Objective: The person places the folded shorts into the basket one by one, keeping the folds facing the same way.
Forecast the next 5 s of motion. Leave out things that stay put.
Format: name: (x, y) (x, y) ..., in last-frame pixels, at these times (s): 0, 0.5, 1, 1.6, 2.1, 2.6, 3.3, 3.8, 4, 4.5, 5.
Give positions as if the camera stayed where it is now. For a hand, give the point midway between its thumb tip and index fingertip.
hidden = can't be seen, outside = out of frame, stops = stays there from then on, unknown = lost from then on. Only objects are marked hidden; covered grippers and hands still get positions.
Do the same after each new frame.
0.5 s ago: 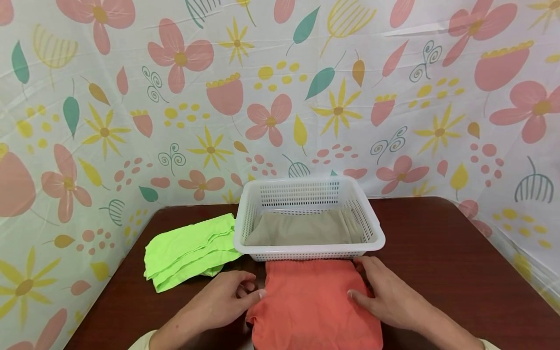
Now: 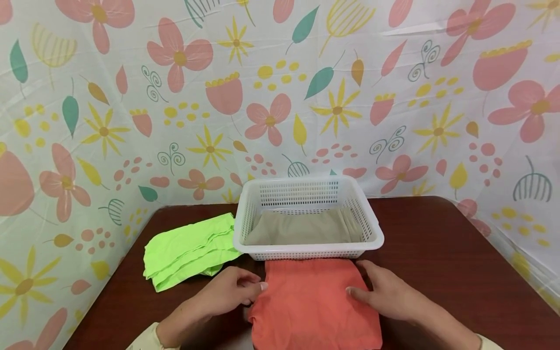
left hand: (273, 284) (276, 286) (276, 282) (282, 292) (285, 291) (286, 280) (286, 295) (287, 295) (287, 297) (287, 294) (285, 291)
right hand: (358, 278) (353, 284) (345, 283) (339, 284) (339, 287) (339, 292) (342, 290) (346, 287) (345, 287) (348, 284) (351, 280)

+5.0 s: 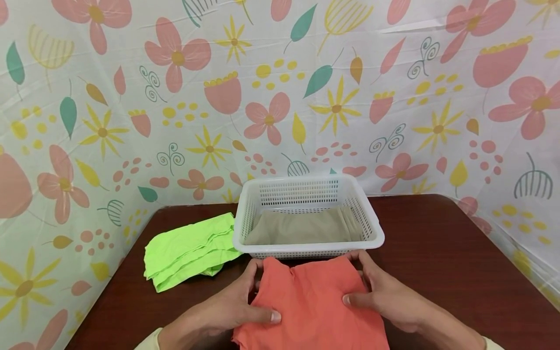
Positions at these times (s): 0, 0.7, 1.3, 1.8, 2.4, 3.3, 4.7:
folded coral-orange shorts: (312, 307) (313, 304) (314, 296) (316, 290) (317, 286) (317, 278) (319, 249)
left hand: (285, 290) (284, 284) (285, 273) (287, 264) (288, 259) (288, 249) (294, 226)
right hand: (351, 279) (354, 273) (355, 265) (354, 256) (353, 251) (352, 240) (353, 215)

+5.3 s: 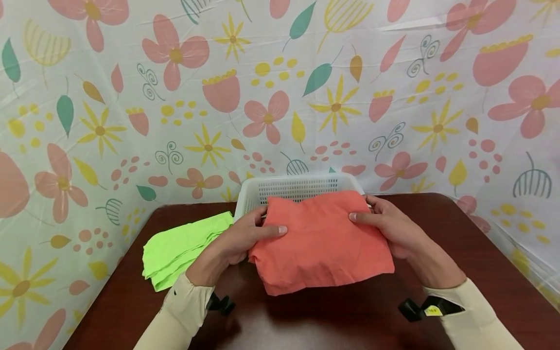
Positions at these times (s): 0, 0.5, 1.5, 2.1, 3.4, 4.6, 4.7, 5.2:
folded coral-orange shorts: (321, 242) (321, 235) (321, 231) (320, 228) (317, 211) (315, 218) stops
left hand: (295, 219) (296, 215) (299, 214) (298, 210) (294, 196) (298, 209) stops
right hand: (356, 210) (356, 204) (354, 204) (355, 201) (353, 189) (346, 197) stops

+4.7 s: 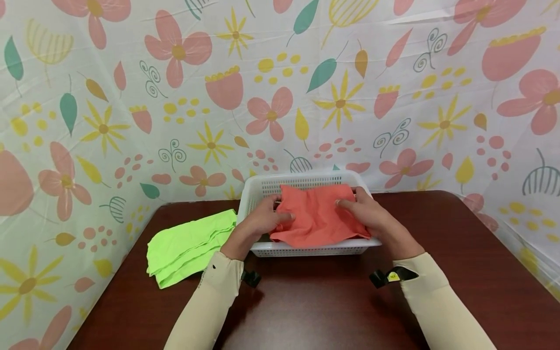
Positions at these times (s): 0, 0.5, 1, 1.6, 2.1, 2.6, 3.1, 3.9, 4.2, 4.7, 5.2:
left hand: (302, 207) (303, 208) (303, 209) (304, 209) (303, 208) (304, 210) (302, 213) (295, 208) (291, 211) (285, 214) (282, 219)
right hand: (350, 195) (350, 197) (351, 196) (350, 198) (349, 199) (349, 201) (349, 204) (353, 205) (355, 207) (356, 213) (358, 220)

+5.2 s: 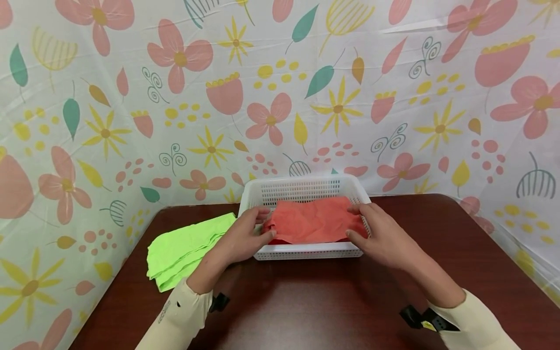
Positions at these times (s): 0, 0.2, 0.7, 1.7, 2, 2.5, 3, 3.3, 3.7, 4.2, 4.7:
left hand: (281, 222) (280, 223) (275, 227) (253, 226) (246, 225) (241, 224) (238, 226) (238, 228) (234, 230) (235, 237) (236, 240)
right hand: (356, 222) (357, 224) (360, 228) (368, 238) (366, 241) stops

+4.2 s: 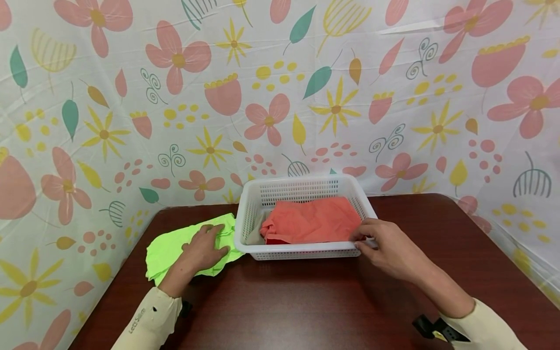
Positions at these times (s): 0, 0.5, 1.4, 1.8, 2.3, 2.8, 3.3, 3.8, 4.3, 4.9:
folded neon green shorts: (192, 250) (191, 251) (193, 256) (194, 258) (193, 260) (193, 264) (193, 266) (193, 270) (194, 274) (196, 281)
left hand: (234, 237) (235, 240) (233, 250) (233, 253) (233, 255) (234, 257) (235, 258) (235, 260) (237, 261) (241, 265)

